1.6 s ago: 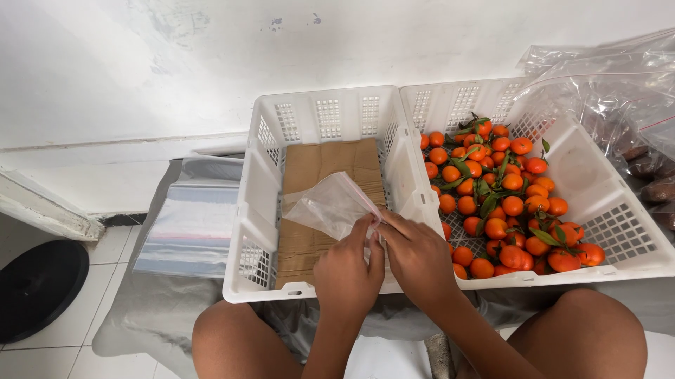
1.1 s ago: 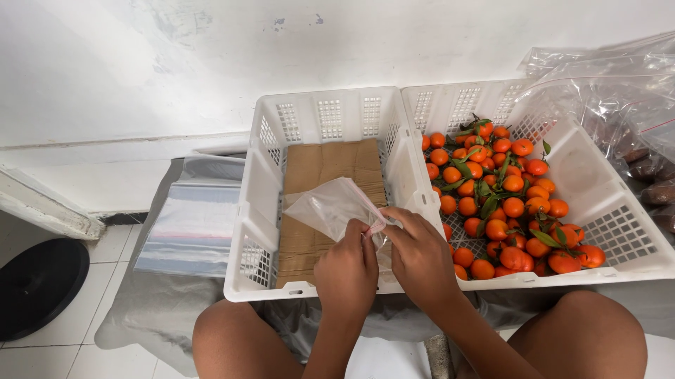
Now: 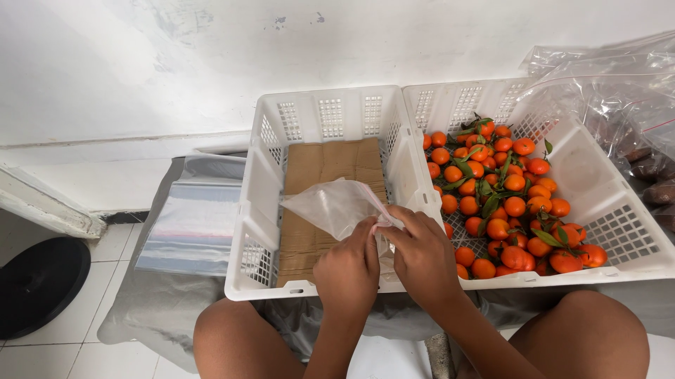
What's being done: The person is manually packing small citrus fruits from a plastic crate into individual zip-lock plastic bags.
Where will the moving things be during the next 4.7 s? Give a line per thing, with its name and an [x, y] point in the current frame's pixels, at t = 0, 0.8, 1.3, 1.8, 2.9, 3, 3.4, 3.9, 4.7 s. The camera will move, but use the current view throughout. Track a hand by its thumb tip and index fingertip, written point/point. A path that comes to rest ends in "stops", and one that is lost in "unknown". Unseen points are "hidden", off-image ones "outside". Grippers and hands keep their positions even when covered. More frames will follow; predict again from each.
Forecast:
clear zip-lock bag with red seal line: [340, 212] [336, 209] [343, 206] [345, 202] [334, 208] [333, 209] [335, 209] [344, 206] [353, 202]
left hand: [370, 231]/[372, 221] [367, 235]/[372, 236] [359, 246]/[374, 221] [365, 234]/[378, 221] [385, 235]/[378, 224] [379, 233]/[377, 226] [364, 231]/[363, 231] [366, 235]/[356, 234] [326, 243]/[284, 214]
right hand: [408, 234]/[380, 227] [398, 232]/[378, 228] [404, 235]/[382, 227] [405, 227]/[384, 229] [404, 225]/[386, 225] [407, 224]/[387, 224] [417, 224]/[384, 217] [404, 225]/[384, 216] [389, 225]/[410, 180]

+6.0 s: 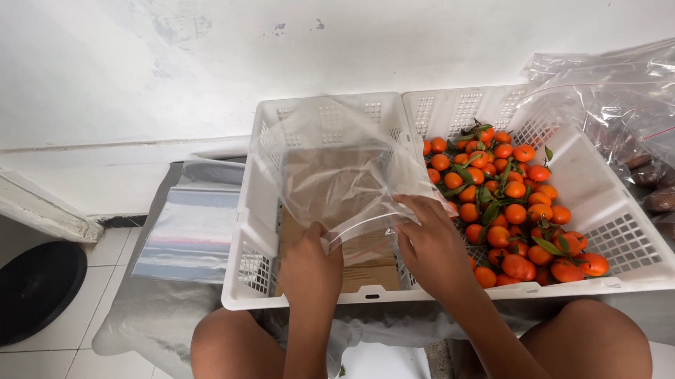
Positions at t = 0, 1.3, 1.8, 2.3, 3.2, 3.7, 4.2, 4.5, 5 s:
clear zip-lock bag with red seal line: [348, 179] [353, 210] [360, 215] [351, 223] [366, 230] [361, 228] [375, 233] [369, 227] [345, 224]
left hand: [333, 241]/[327, 243] [294, 263]/[304, 251] [319, 248]/[318, 258] [332, 265]/[324, 281] [334, 296]/[321, 303] [323, 274]/[321, 282] [342, 299]/[328, 315] [326, 277]/[320, 291] [331, 280]/[328, 295]
right hand: [399, 228]/[396, 228] [394, 259]/[396, 242] [361, 284]/[332, 265] [332, 283]/[370, 274] [363, 238]/[380, 237] [372, 244]/[387, 245] [371, 246]/[383, 248] stops

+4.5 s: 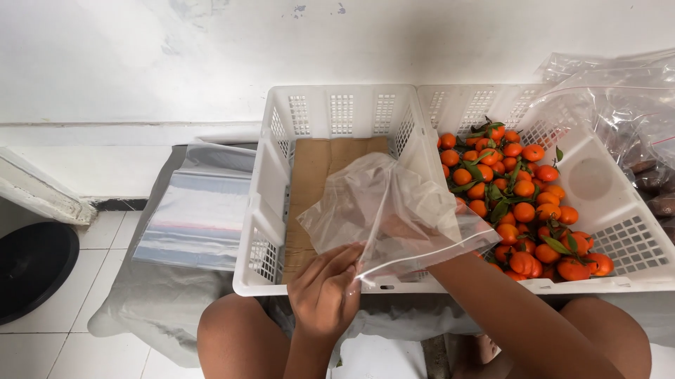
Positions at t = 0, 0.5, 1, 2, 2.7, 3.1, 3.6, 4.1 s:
clear zip-lock bag with red seal line: [388, 219] [365, 215] [366, 224] [368, 211] [373, 215] [375, 209] [356, 218] [366, 209]
left hand: [359, 267]/[351, 281] [365, 270]/[361, 285] [381, 275]/[373, 288] [399, 280]/[390, 296] [397, 285]/[393, 297] [343, 246]/[342, 249] [298, 242]/[304, 235] [297, 233]/[310, 212]
right hand: [381, 239]/[391, 241] [381, 236]/[390, 239] [378, 240]/[387, 243] [348, 244]/[378, 252] [379, 238]/[379, 270] [362, 230]/[344, 253] [364, 279]/[373, 279] [440, 205]/[420, 202]

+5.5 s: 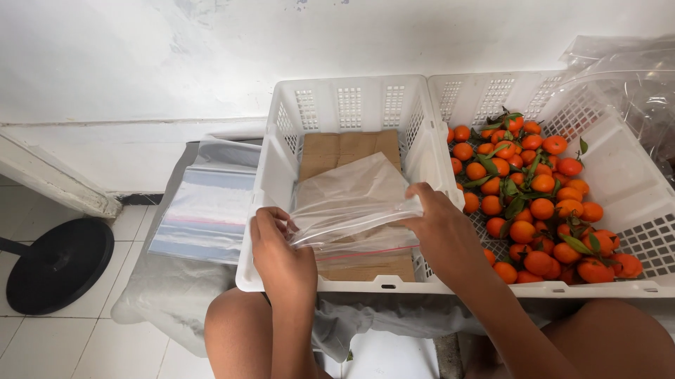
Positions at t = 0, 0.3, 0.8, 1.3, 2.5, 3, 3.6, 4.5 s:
clear zip-lock bag with red seal line: [353, 208] [353, 216] [356, 220] [361, 220] [364, 221] [362, 221] stops
left hand: [289, 253]/[289, 227] [297, 238]/[292, 212] [289, 249]/[289, 227] [307, 262]/[309, 249] [311, 242]/[328, 223] [301, 243]/[317, 218] stops
right hand: [424, 224]/[399, 221] [409, 221]/[422, 233] [423, 217]/[423, 226] [431, 215]/[427, 216] [421, 212]/[438, 234] [427, 219]/[426, 226] [446, 227]/[438, 240] [429, 218]/[432, 230]

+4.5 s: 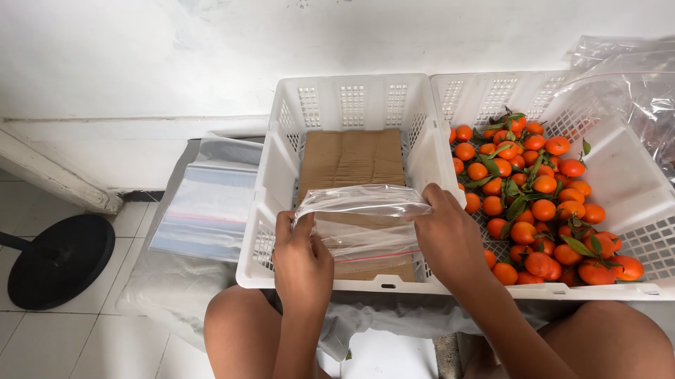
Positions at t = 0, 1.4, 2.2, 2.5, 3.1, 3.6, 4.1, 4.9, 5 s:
left hand: [304, 245]/[316, 220] [309, 248]/[321, 215] [307, 248]/[320, 229] [301, 250]/[318, 236] [317, 245]/[335, 246] [315, 245]/[323, 242] [305, 250]/[324, 236] [311, 231]/[325, 215] [314, 231]/[322, 217]
right hand: [430, 217]/[433, 229] [435, 226]/[432, 240] [431, 221]/[423, 227] [433, 220]/[427, 237] [447, 220]/[435, 237] [435, 220]/[426, 232] [438, 217]/[428, 225] [448, 225]/[430, 220] [435, 232]/[425, 225]

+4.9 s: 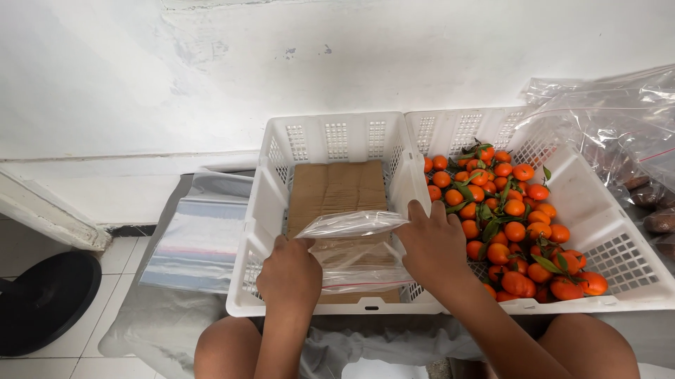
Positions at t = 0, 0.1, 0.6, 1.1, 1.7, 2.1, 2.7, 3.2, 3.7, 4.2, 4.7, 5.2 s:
clear zip-lock bag with red seal line: [353, 251] [353, 253] [347, 252] [347, 264] [342, 254] [344, 255] [340, 260] [340, 257] [346, 256] [354, 252] [350, 250] [336, 253]
small orange mandarin: [448, 228] [448, 228] [448, 228] [448, 228] [448, 228] [448, 228] [448, 228] [448, 228] [451, 227] [454, 225] [458, 210] [358, 240]
left hand: [298, 259]/[312, 243] [302, 258]/[309, 245] [307, 266]/[317, 262] [287, 280]/[310, 248] [300, 266]/[308, 243] [307, 267]/[310, 262] [285, 270]/[304, 262] [299, 263]/[306, 263] [305, 258]/[311, 254] [311, 251]/[317, 249] stops
right hand: [425, 248]/[409, 245] [414, 255]/[405, 249] [419, 239]/[399, 242] [404, 260]/[386, 252] [388, 256]/[384, 245] [397, 256]/[383, 254] [393, 256]/[387, 257] [383, 249]/[368, 249] [388, 221]/[373, 216] [457, 243]/[456, 224] [456, 223]/[449, 201] [358, 247]/[353, 248]

